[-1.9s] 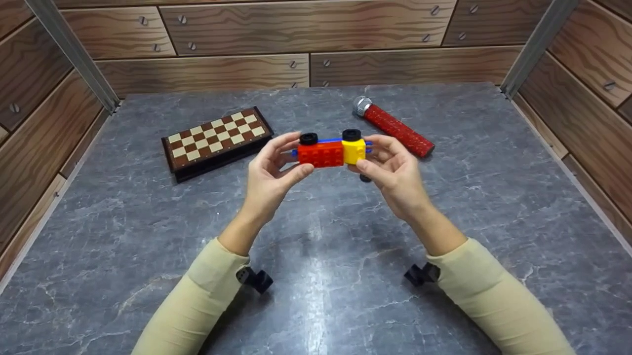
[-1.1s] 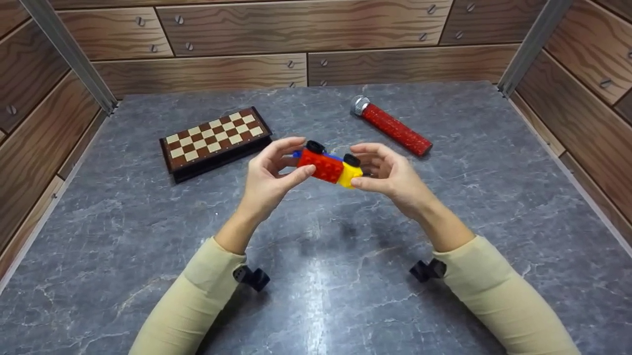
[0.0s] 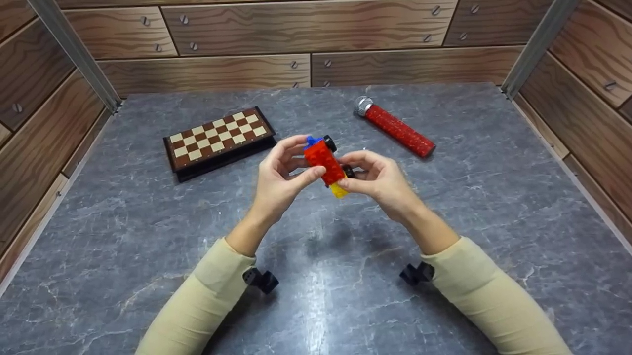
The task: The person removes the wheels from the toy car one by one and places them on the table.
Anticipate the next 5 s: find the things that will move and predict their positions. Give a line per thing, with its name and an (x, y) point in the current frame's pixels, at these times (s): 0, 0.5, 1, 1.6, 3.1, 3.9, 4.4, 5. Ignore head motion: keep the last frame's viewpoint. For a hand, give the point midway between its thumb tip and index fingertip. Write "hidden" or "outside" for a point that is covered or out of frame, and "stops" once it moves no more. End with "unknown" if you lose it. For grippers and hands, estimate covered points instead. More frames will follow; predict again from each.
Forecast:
red, yellow and blue toy car: (327, 168) (326, 172) (330, 183) (331, 188) (332, 194) (331, 202) stops
black toy wheel: (330, 143) (332, 149) (342, 162) (344, 167) (346, 176) (346, 183) stops
black toy wheel: (348, 172) (344, 181) (345, 195) (346, 201) (349, 211) (348, 222) stops
left hand: (326, 159) (327, 161) (335, 170) (340, 173) (344, 182) (343, 186) (346, 188) (351, 188)
right hand: (347, 178) (351, 175) (353, 168) (352, 172) (352, 182) (355, 188) stops

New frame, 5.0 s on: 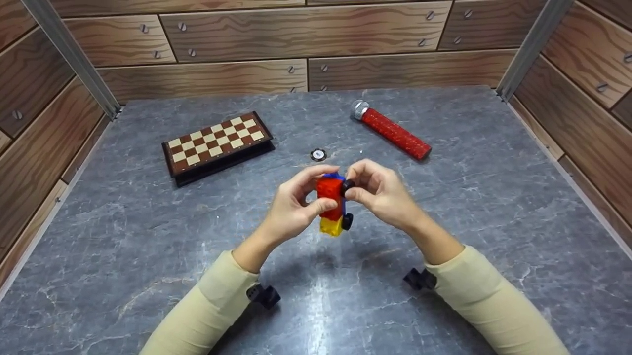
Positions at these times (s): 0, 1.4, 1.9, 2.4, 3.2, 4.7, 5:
black toy wheel: (347, 186) (349, 180) (353, 178) (356, 176) (373, 170) (407, 169) (406, 170)
left hand: (346, 191) (347, 185) (341, 182) (339, 183) stops
right hand: (353, 194) (357, 189) (363, 184) (366, 182) (382, 175) (417, 174) (415, 175)

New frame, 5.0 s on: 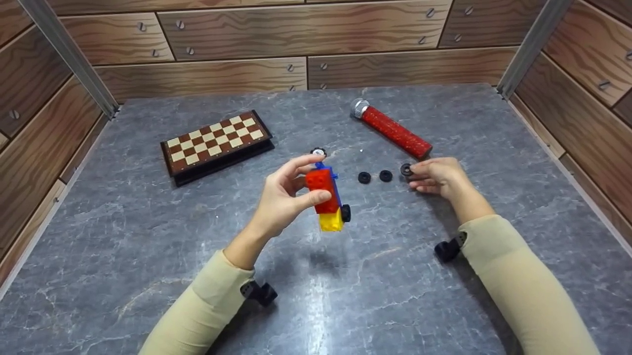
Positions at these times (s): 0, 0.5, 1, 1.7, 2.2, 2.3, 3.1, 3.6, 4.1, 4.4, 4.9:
red, yellow and blue toy car: (326, 198) (325, 198) (324, 198) (322, 195) (319, 191) (320, 190) (317, 186) stops
black toy wheel: (346, 213) (346, 213) (345, 212) (343, 208) (340, 205) stops
left hand: (335, 181) (335, 181) (334, 181) (331, 178) (328, 175) (328, 175) (324, 169) (324, 171) (330, 174) stops
right hand: (416, 174) (416, 179) (415, 179) (407, 174) (368, 183) (362, 186) (344, 201) (347, 204) stops

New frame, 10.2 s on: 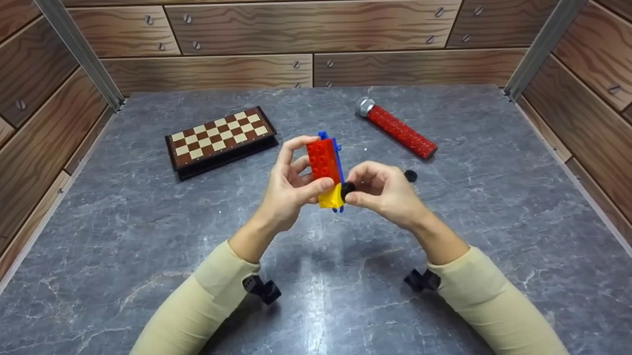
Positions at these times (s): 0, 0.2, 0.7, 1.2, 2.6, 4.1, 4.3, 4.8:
red, yellow and blue toy car: (327, 173) (323, 172) (321, 172) (322, 171) (316, 169) (314, 176) (313, 177) (312, 182)
black toy wheel: (348, 191) (344, 191) (342, 190) (342, 189) (363, 176) (436, 171) (436, 176) (439, 177)
left hand: (332, 165) (331, 165) (328, 166) (329, 164) (321, 162) (320, 167) stops
right hand: (354, 196) (351, 196) (348, 195) (349, 194) (374, 180) (443, 174) stops

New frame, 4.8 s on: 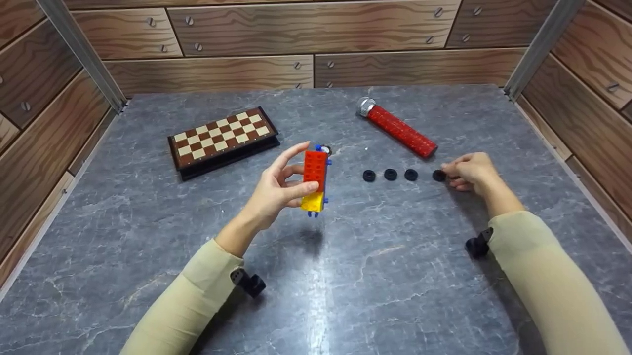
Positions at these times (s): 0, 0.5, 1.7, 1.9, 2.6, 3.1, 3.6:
red, yellow and blue toy car: (314, 180) (306, 182) (311, 195) (312, 195) (319, 181) (321, 171) hidden
left hand: (322, 169) (318, 176) (324, 192) (325, 193) (315, 180) (305, 177) unknown
right hand: (448, 173) (447, 169) (353, 184) (341, 184) (343, 173) (348, 168) unknown

